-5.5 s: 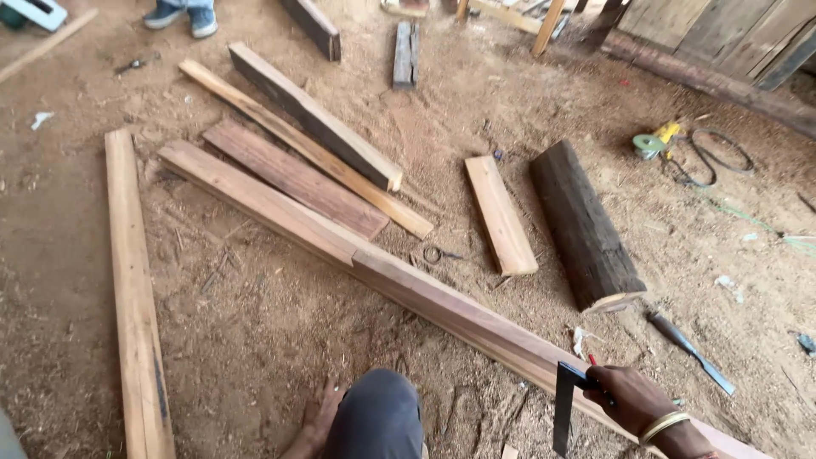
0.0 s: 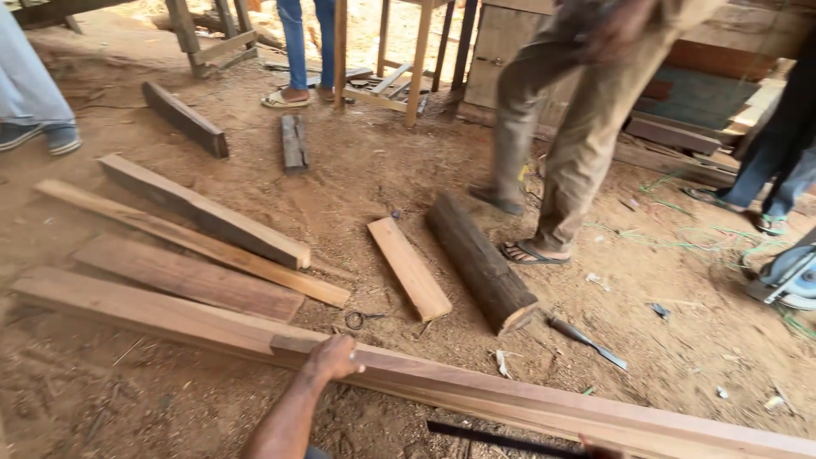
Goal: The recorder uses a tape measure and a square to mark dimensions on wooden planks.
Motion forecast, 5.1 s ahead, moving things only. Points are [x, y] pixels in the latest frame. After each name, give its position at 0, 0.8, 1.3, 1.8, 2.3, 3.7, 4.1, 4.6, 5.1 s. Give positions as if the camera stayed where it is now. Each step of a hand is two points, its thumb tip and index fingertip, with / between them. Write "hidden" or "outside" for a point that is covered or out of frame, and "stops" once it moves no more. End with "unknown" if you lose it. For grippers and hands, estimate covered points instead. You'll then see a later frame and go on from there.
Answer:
tape measure: [352, 356] [349, 361] [347, 374] [453, 383] [417, 375] [349, 362] [306, 349] [302, 343] [321, 352]
red pencil: hidden hidden [590, 451] [493, 345] [515, 351] [494, 340] [459, 324] [450, 360] [494, 363]
left hand: [365, 369]/[350, 355] [362, 373]/[354, 366] [357, 393]/[354, 370] [469, 408]/[453, 374] [439, 385]/[436, 374] [361, 371]/[358, 365] [317, 354]/[315, 351] [312, 345]/[313, 342] [328, 355]/[327, 349]

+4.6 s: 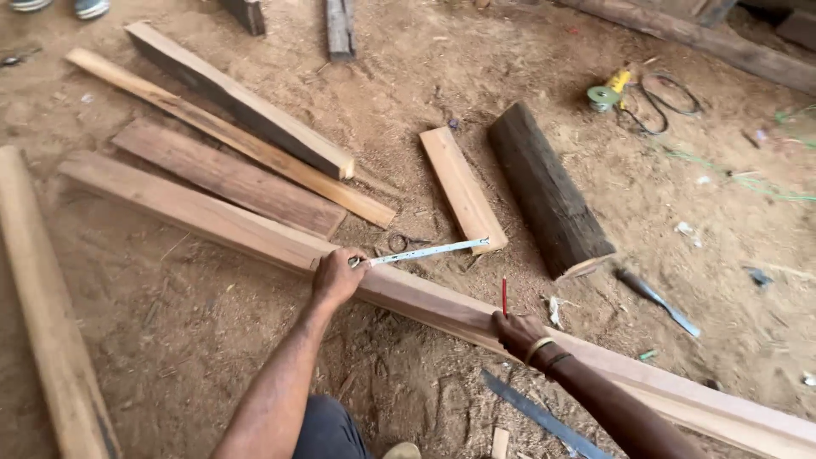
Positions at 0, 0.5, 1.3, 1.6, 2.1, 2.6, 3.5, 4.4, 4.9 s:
tape measure: [356, 263] [374, 272] [388, 276] [391, 281] stops
red pencil: [505, 297] [551, 308] [509, 284] [519, 289] [526, 289] [528, 291] [540, 324] [531, 343] [531, 343]
long narrow reddish wooden batten: [612, 366] [633, 375] stops
left hand: [367, 266]/[367, 263] [381, 277]/[380, 270] [395, 283]/[394, 278] [400, 286]/[400, 281] [397, 288]/[397, 284] [400, 289]/[398, 285] [394, 287]/[394, 288] stops
right hand: [497, 330]/[502, 322] [543, 343]/[548, 334] [490, 308]/[484, 307] [495, 310]/[495, 308] [498, 313]/[499, 312] [499, 314]/[501, 311] [544, 313]/[535, 306] [501, 325]/[500, 321] [500, 325]/[499, 324]

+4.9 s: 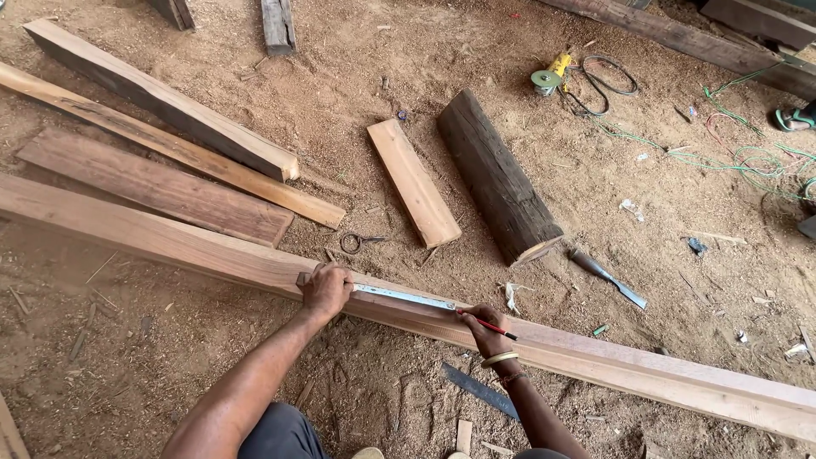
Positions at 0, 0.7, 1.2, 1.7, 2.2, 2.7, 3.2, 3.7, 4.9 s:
tape measure: [348, 286] [354, 286] [375, 293] stops
red pencil: [493, 328] [487, 325] [500, 327] [501, 331] [509, 331] [510, 330] [521, 337] stops
left hand: [351, 289]/[350, 287] [357, 289]/[356, 284] [378, 296]/[374, 292] stops
right hand: [462, 314]/[461, 313] [467, 311]/[467, 300] [482, 311]/[485, 298] [483, 314]/[482, 303] [486, 310]/[488, 302] [486, 309]/[488, 303] [500, 318]/[498, 317] [500, 319]/[499, 318] [493, 319]/[494, 323]

